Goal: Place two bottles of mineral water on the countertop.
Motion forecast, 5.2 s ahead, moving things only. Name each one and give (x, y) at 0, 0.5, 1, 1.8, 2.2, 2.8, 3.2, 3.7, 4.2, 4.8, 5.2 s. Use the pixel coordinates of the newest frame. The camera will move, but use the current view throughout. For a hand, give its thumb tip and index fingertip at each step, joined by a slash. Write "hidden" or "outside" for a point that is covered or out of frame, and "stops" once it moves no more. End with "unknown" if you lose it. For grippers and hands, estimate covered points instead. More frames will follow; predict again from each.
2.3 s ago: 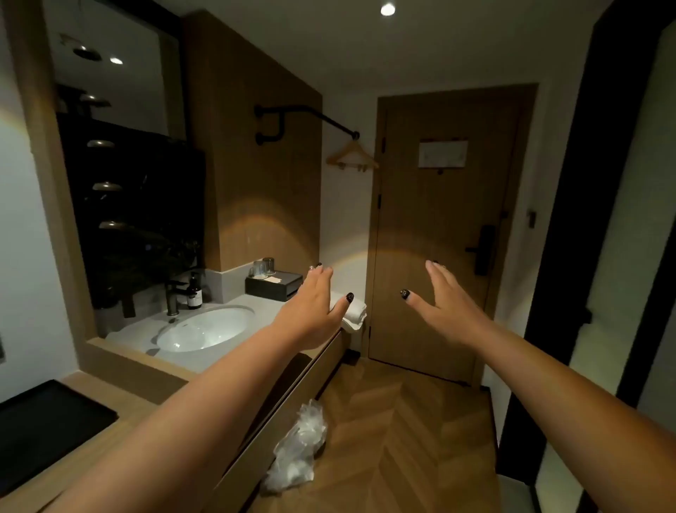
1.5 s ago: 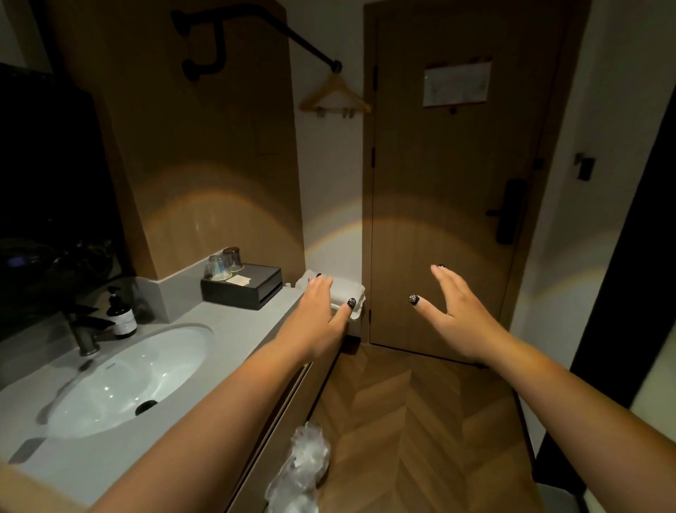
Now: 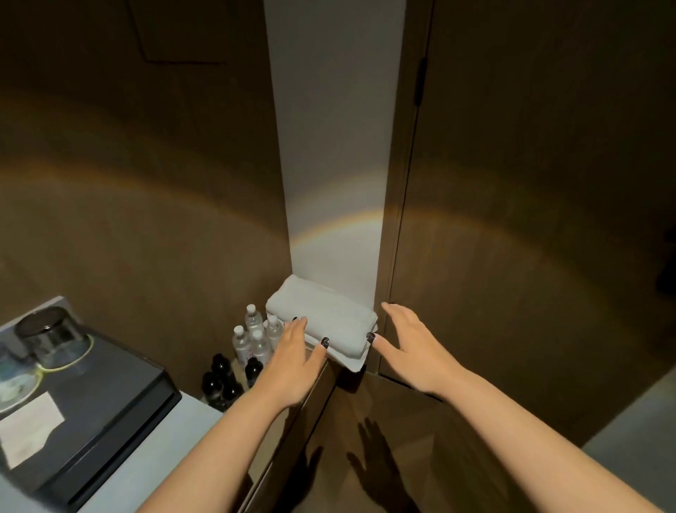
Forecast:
clear water bottle with white cap and red lettering: (262, 348) (262, 348) (262, 348) (261, 341) (262, 314) (263, 330) (262, 346) (261, 347) (265, 335) (253, 283) (241, 274)
clear water bottle with white cap and red lettering: (276, 332) (276, 332) (276, 332) (276, 332) (276, 332) (276, 332) (276, 332) (274, 333) (274, 319) (250, 246) (225, 218)
left hand: (325, 340)/(303, 313) (302, 293)/(288, 283) (262, 309)/(250, 305) (259, 338)/(254, 333) (252, 303)/(250, 300) (250, 316)/(249, 321) (232, 342)/(249, 338) (256, 336)/(252, 339) (253, 324)/(256, 326) (232, 270)/(237, 272) (211, 265)/(222, 258)
right hand: (372, 332)/(382, 296) (333, 277)/(335, 266) (296, 288)/(297, 279) (288, 328)/(284, 322) (277, 319)/(271, 308) (283, 346)/(276, 331) (275, 329)/(272, 328) (268, 324)/(262, 319) (265, 303)/(265, 293) (235, 219)/(235, 211) (202, 186)/(196, 177)

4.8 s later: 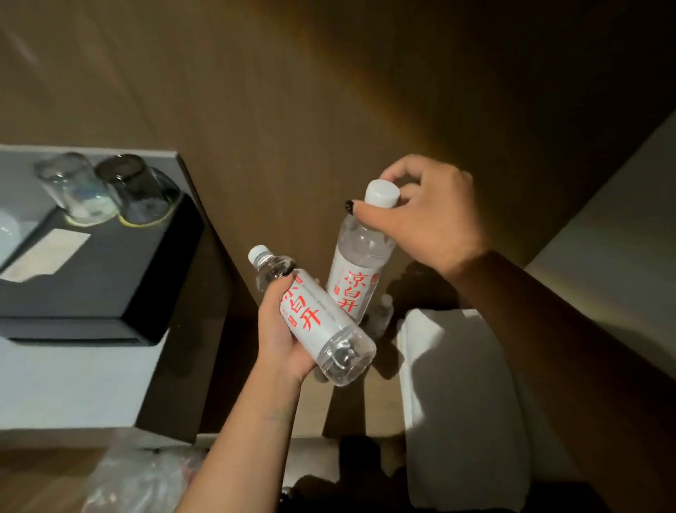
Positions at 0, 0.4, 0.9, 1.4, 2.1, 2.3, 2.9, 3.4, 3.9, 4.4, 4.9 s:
clear water bottle with white cap and red lettering: (314, 317) (196, 326) outside outside outside outside outside outside outside outside outside
clear water bottle with white cap and red lettering: (359, 262) (207, 200) outside outside outside outside outside outside outside outside outside
left hand: (302, 275)/(316, 280) (181, 262)/(206, 267) outside outside outside outside outside outside outside outside outside
right hand: (350, 204)/(376, 189) (102, 75)/(177, 49) outside outside outside outside outside outside outside outside outside

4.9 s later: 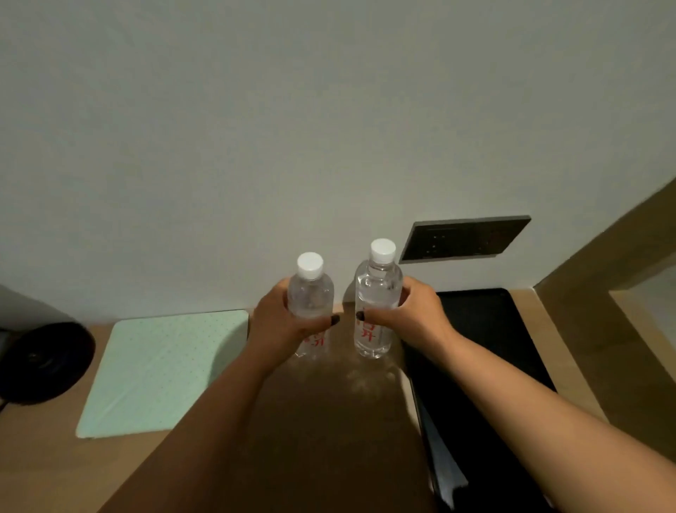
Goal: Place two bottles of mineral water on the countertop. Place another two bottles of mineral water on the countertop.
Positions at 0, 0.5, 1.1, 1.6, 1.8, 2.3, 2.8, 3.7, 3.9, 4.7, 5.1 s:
clear water bottle with white cap and red lettering: (311, 307) (310, 306) (322, 333) (322, 333) (322, 333) hidden hidden hidden hidden hidden hidden
left hand: (342, 318)/(315, 287) (326, 330)/(312, 291) (363, 282)/(350, 230) (650, 358)/(639, 283) outside unknown
right hand: (361, 311)/(370, 284) (360, 324)/(369, 286) (405, 308)/(430, 255) outside outside unknown

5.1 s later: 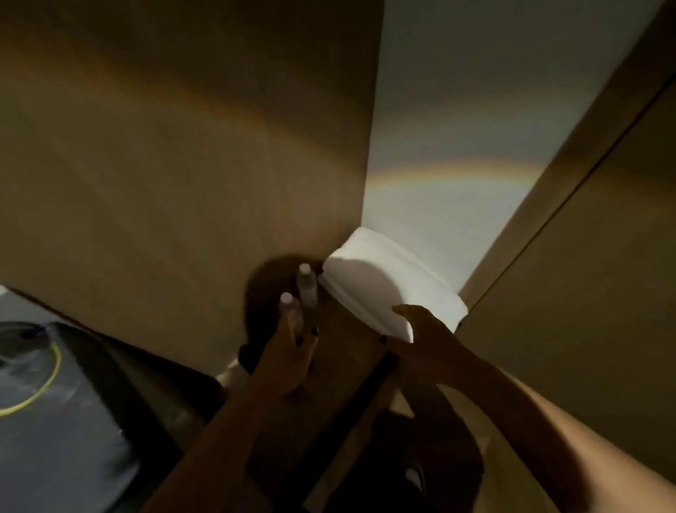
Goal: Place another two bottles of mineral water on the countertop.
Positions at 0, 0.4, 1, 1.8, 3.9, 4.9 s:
clear water bottle with white cap and red lettering: (292, 312) (292, 312) (293, 308) (297, 313) (315, 287) (320, 445)
clear water bottle with white cap and red lettering: (307, 287) (307, 287) (307, 287) (307, 287) (348, 264) (316, 349)
left hand: (316, 329)/(293, 305) (317, 295)/(293, 290) (301, 302)/(276, 295) (288, 285)/(286, 288) (294, 259)/(315, 257) (287, 434)/(319, 412)
right hand: (381, 335)/(390, 300) (360, 271)/(359, 256) (341, 307)/(339, 308) (303, 320)/(304, 294) (353, 218)/(334, 255) (317, 316)/(328, 364)

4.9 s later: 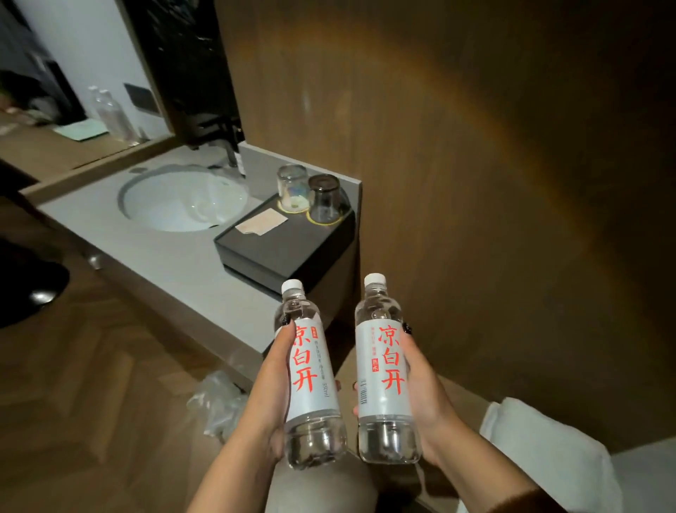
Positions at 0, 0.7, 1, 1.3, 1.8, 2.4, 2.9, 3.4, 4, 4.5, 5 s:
clear water bottle with white cap and red lettering: (307, 376) outside outside outside outside outside outside outside (27, 110) (62, 107) (80, 111)
clear water bottle with white cap and red lettering: (383, 370) (57, 409) outside outside outside outside outside (4, 120) (48, 112) (74, 108) (89, 117)
left hand: (303, 324)/(323, 355) outside outside outside outside outside outside outside (36, 101)/(45, 116) (69, 107)/(75, 109) (77, 120)/(87, 116)
right hand: (395, 337)/(363, 364) (48, 383)/(55, 397) outside outside outside outside outside outside/(11, 124) (44, 111)/(55, 114) (66, 112)/(83, 111) (83, 121)/(100, 118)

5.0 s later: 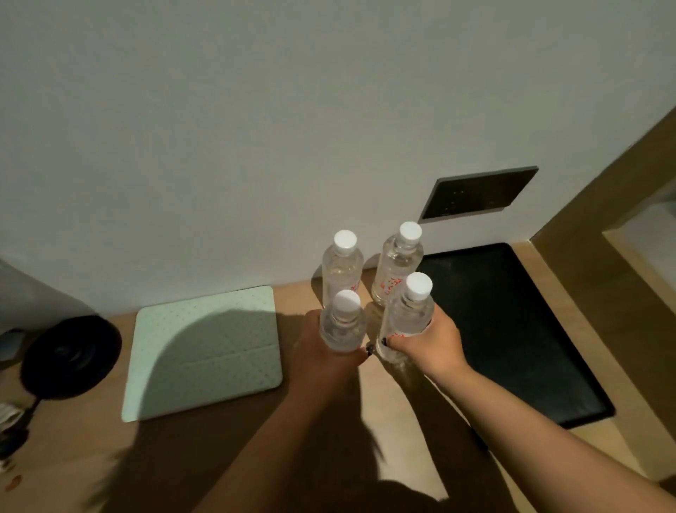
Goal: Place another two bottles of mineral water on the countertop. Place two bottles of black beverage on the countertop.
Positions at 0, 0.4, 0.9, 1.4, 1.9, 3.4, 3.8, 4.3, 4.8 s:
clear water bottle with white cap and red lettering: (344, 323) (346, 333) (354, 340) (354, 340) (354, 340) hidden hidden hidden hidden
clear water bottle with white cap and red lettering: (407, 319) (406, 326) (413, 335) (413, 335) (413, 335) hidden hidden hidden hidden
left hand: (369, 349)/(338, 318) (369, 360)/(339, 320) (397, 335)/(374, 269) (653, 405)/(650, 294) unknown
right hand: (383, 339)/(403, 300) (383, 352)/(403, 306) (404, 350)/(442, 290) (663, 442)/outside unknown

